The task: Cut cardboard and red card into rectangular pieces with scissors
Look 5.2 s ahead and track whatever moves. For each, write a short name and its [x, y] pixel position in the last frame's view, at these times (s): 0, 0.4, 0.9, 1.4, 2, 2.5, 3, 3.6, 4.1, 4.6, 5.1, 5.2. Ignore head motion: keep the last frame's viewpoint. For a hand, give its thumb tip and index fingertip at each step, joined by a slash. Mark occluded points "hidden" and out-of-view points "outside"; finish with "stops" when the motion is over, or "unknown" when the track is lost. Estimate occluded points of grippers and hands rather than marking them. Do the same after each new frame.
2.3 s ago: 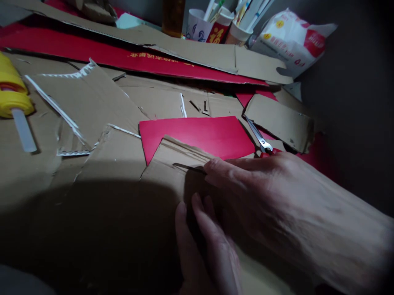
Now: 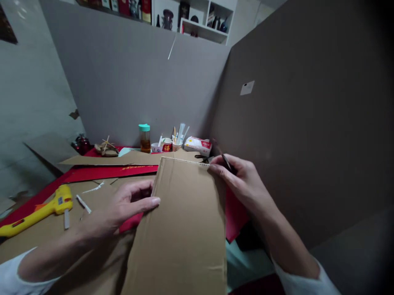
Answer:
brown rectangular cardboard piece: [182, 229] [180, 230] [170, 228] [168, 202] [168, 202] [172, 204] [171, 203] [174, 208] [176, 211] [178, 217] [177, 212] [177, 212]
slim metal utility knife: [227, 162] [194, 162] [194, 174] [167, 212] [163, 219] [162, 222] [161, 225] [166, 233] [169, 237] [174, 244] [175, 248] [174, 248]
left hand: [164, 196]/[170, 194] [152, 194]/[153, 184] [150, 200]/[146, 201] [151, 201]/[146, 200] [144, 204]/[140, 203] [146, 208]/[141, 207] [145, 210]/[141, 207] [147, 214]/[145, 211] [149, 216]/[147, 213] [153, 218]/[149, 217] [150, 216]/[146, 211] [150, 216]/[146, 211]
right hand: [211, 167]/[211, 173] [180, 167]/[183, 169] [186, 178]/[185, 182] [170, 226]/[165, 228] [170, 245]/[162, 241] unknown

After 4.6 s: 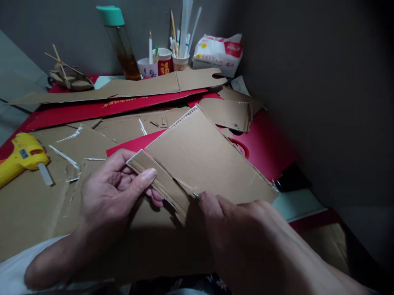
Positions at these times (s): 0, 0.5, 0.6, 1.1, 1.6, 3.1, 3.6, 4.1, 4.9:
slim metal utility knife: [197, 196] [198, 199] [198, 199] [199, 196] [203, 202] hidden hidden [206, 207] [198, 200]
left hand: [161, 170]/[153, 169] [155, 167]/[146, 162] [155, 167]/[146, 161] [153, 166]/[146, 159] [157, 169]/[148, 160] [152, 168]/[147, 161] [151, 164]/[146, 154] [181, 179]/[163, 191] [174, 181]/[162, 194]
right hand: [232, 230]/[211, 239] [229, 234]/[209, 234] [231, 238]/[208, 237] [229, 238]/[215, 240] [241, 253]/[217, 244] unknown

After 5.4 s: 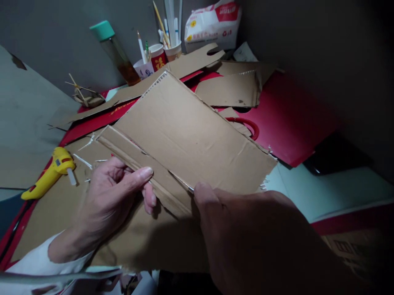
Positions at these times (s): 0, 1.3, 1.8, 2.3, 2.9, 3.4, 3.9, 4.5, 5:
brown rectangular cardboard piece: [185, 143] [184, 149] [182, 146] [180, 147] [176, 144] [173, 145] [123, 104] [87, 118] [101, 108]
slim metal utility knife: [191, 190] hidden hidden [224, 217] [233, 223] [245, 232] [315, 238] [182, 26] [189, 55]
left hand: [159, 173]/[139, 187] [162, 176]/[144, 189] [161, 175]/[138, 188] [161, 175]/[135, 190] [152, 173]/[131, 189] [158, 179]/[124, 193] [100, 147]/[67, 161] [47, 134]/[34, 136] [48, 134]/[65, 114]

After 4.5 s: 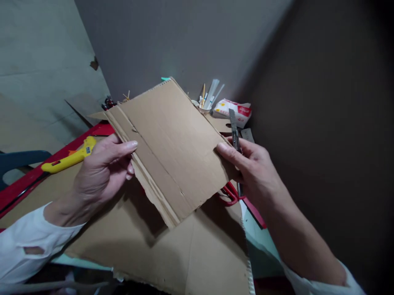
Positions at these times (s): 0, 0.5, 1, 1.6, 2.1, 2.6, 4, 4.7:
brown rectangular cardboard piece: [169, 152] [173, 146] [176, 146] [180, 152] [172, 159] [162, 165] [175, 145] [173, 153]
slim metal utility knife: [236, 143] [229, 144] [228, 148] [225, 149] [209, 156] [190, 167] [222, 163] [222, 149]
left hand: [139, 148]/[131, 145] [150, 153]/[155, 142] [160, 157]/[162, 146] [161, 158]/[164, 144] [158, 159]/[162, 141] [147, 171]/[155, 155] [153, 148]/[162, 143] [120, 114]/[126, 94]
right hand: [219, 141]/[215, 149] [214, 146]/[215, 151] [215, 148]/[216, 155] [212, 150]/[211, 156] [202, 154]/[193, 154] [184, 163]/[179, 170] [200, 166]/[202, 164] [211, 150]/[206, 161]

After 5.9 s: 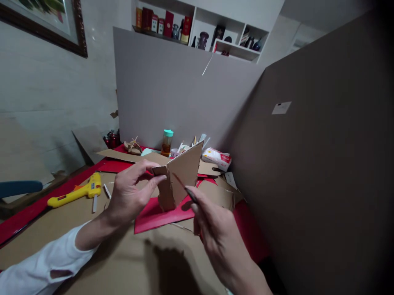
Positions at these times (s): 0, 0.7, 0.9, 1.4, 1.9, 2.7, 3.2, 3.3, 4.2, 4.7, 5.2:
brown rectangular cardboard piece: [180, 175] [182, 171] [183, 170] [185, 170] [191, 178] [199, 182] [198, 181] [198, 181] [187, 171] [187, 173] [191, 177]
slim metal utility knife: [191, 194] [179, 180] [179, 178] [181, 184] [185, 193] [191, 201] [190, 200] [190, 200] [184, 193] [180, 199] [178, 197]
left hand: [162, 176]/[164, 173] [165, 178]/[168, 176] [166, 179]/[169, 175] [170, 178]/[175, 177] [177, 177]/[179, 180] [187, 178]/[184, 183] [186, 177]/[183, 183] [185, 177]/[183, 183] [176, 169]/[172, 174] [175, 168]/[173, 172] [178, 170]/[178, 173]
right hand: [195, 206]/[183, 192] [185, 197]/[176, 200] [184, 191]/[177, 200] [199, 210]/[184, 196] [200, 216]/[189, 202] [203, 227]/[194, 214] [201, 224]/[192, 213] [201, 223]/[192, 212] [192, 212]/[184, 207] [189, 220]/[183, 211] [186, 216]/[179, 208]

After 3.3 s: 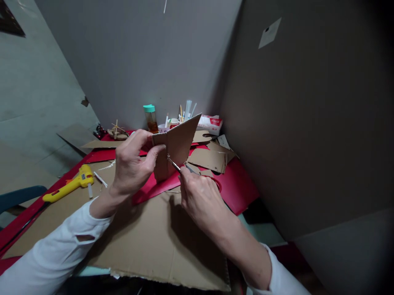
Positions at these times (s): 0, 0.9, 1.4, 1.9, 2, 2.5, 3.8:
brown rectangular cardboard piece: [176, 146] [165, 140] [168, 143] [172, 146] [175, 146] [167, 138] [158, 149]
slim metal utility knife: [177, 167] [169, 162] [169, 170] [167, 168] [167, 170] [160, 160] [170, 163]
left hand: [162, 145]/[159, 151] [154, 140]/[150, 146] [154, 140]/[151, 144] [157, 142]/[156, 144] [157, 142]/[155, 145] [151, 154]/[148, 157] [144, 156]/[141, 160]
right hand: [191, 185]/[182, 178] [180, 178]/[173, 175] [181, 185]/[175, 179] [177, 182]/[171, 178] [178, 185]/[172, 179] [168, 169]/[166, 177] [176, 171]/[173, 180]

